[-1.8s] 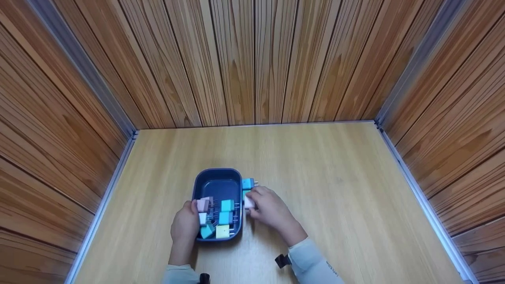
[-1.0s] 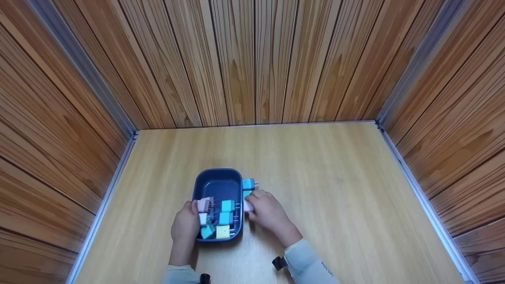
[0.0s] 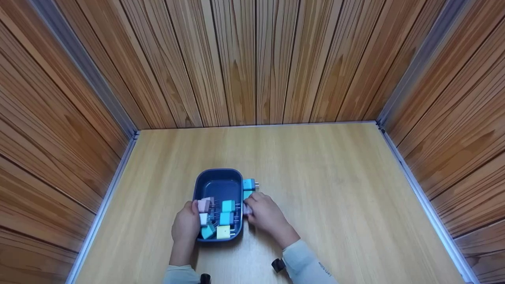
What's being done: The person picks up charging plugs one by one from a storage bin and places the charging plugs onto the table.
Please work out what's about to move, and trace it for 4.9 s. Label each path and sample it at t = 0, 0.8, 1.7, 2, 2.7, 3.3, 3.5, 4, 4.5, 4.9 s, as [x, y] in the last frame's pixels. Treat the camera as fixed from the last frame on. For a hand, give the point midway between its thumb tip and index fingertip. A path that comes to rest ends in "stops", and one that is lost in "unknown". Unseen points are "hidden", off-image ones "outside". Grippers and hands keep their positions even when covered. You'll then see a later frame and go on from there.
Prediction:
right hand: [250, 207] [250, 210] [250, 208] [250, 208] [250, 208] [250, 204] [250, 203] [243, 200] [231, 206] [228, 210]

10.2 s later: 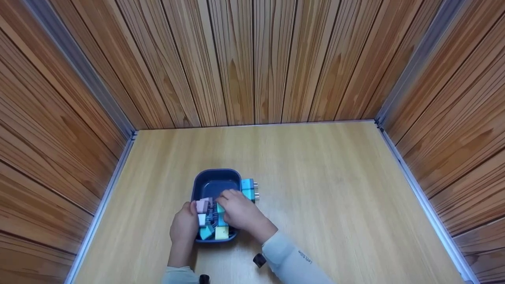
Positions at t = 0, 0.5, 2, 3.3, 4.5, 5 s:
teal green charging plug: [221, 209] [223, 210] [236, 208] [245, 211] [247, 217] [246, 219]
right hand: [223, 207] [226, 207] [239, 208] [248, 210] [249, 215] [248, 216]

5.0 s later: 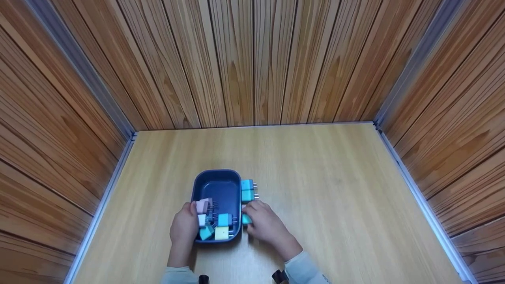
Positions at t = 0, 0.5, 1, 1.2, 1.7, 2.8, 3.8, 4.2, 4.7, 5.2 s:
right hand: [248, 217] [249, 220] [250, 222] [250, 222] [249, 224] [248, 223] [250, 221] [251, 219] [247, 215] [238, 218]

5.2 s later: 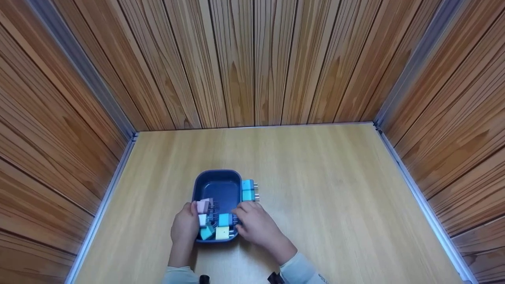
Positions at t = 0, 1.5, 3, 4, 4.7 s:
right hand: [238, 218] [225, 216] stops

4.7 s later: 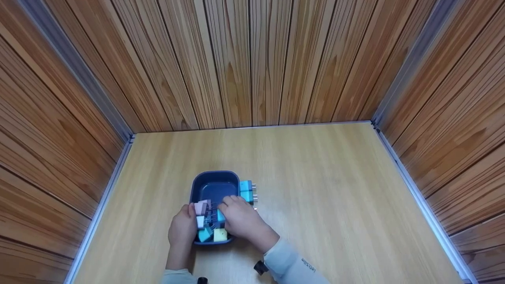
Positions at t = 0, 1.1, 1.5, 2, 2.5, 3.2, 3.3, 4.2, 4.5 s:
light blue charging plug: [221, 216] [235, 208] [238, 207] [244, 202] [248, 197] [252, 191] [253, 190] [259, 185] [258, 186]
right hand: [224, 214] [239, 206] [243, 204] [247, 200] [253, 195] [258, 188] [259, 187] [264, 183] [264, 183]

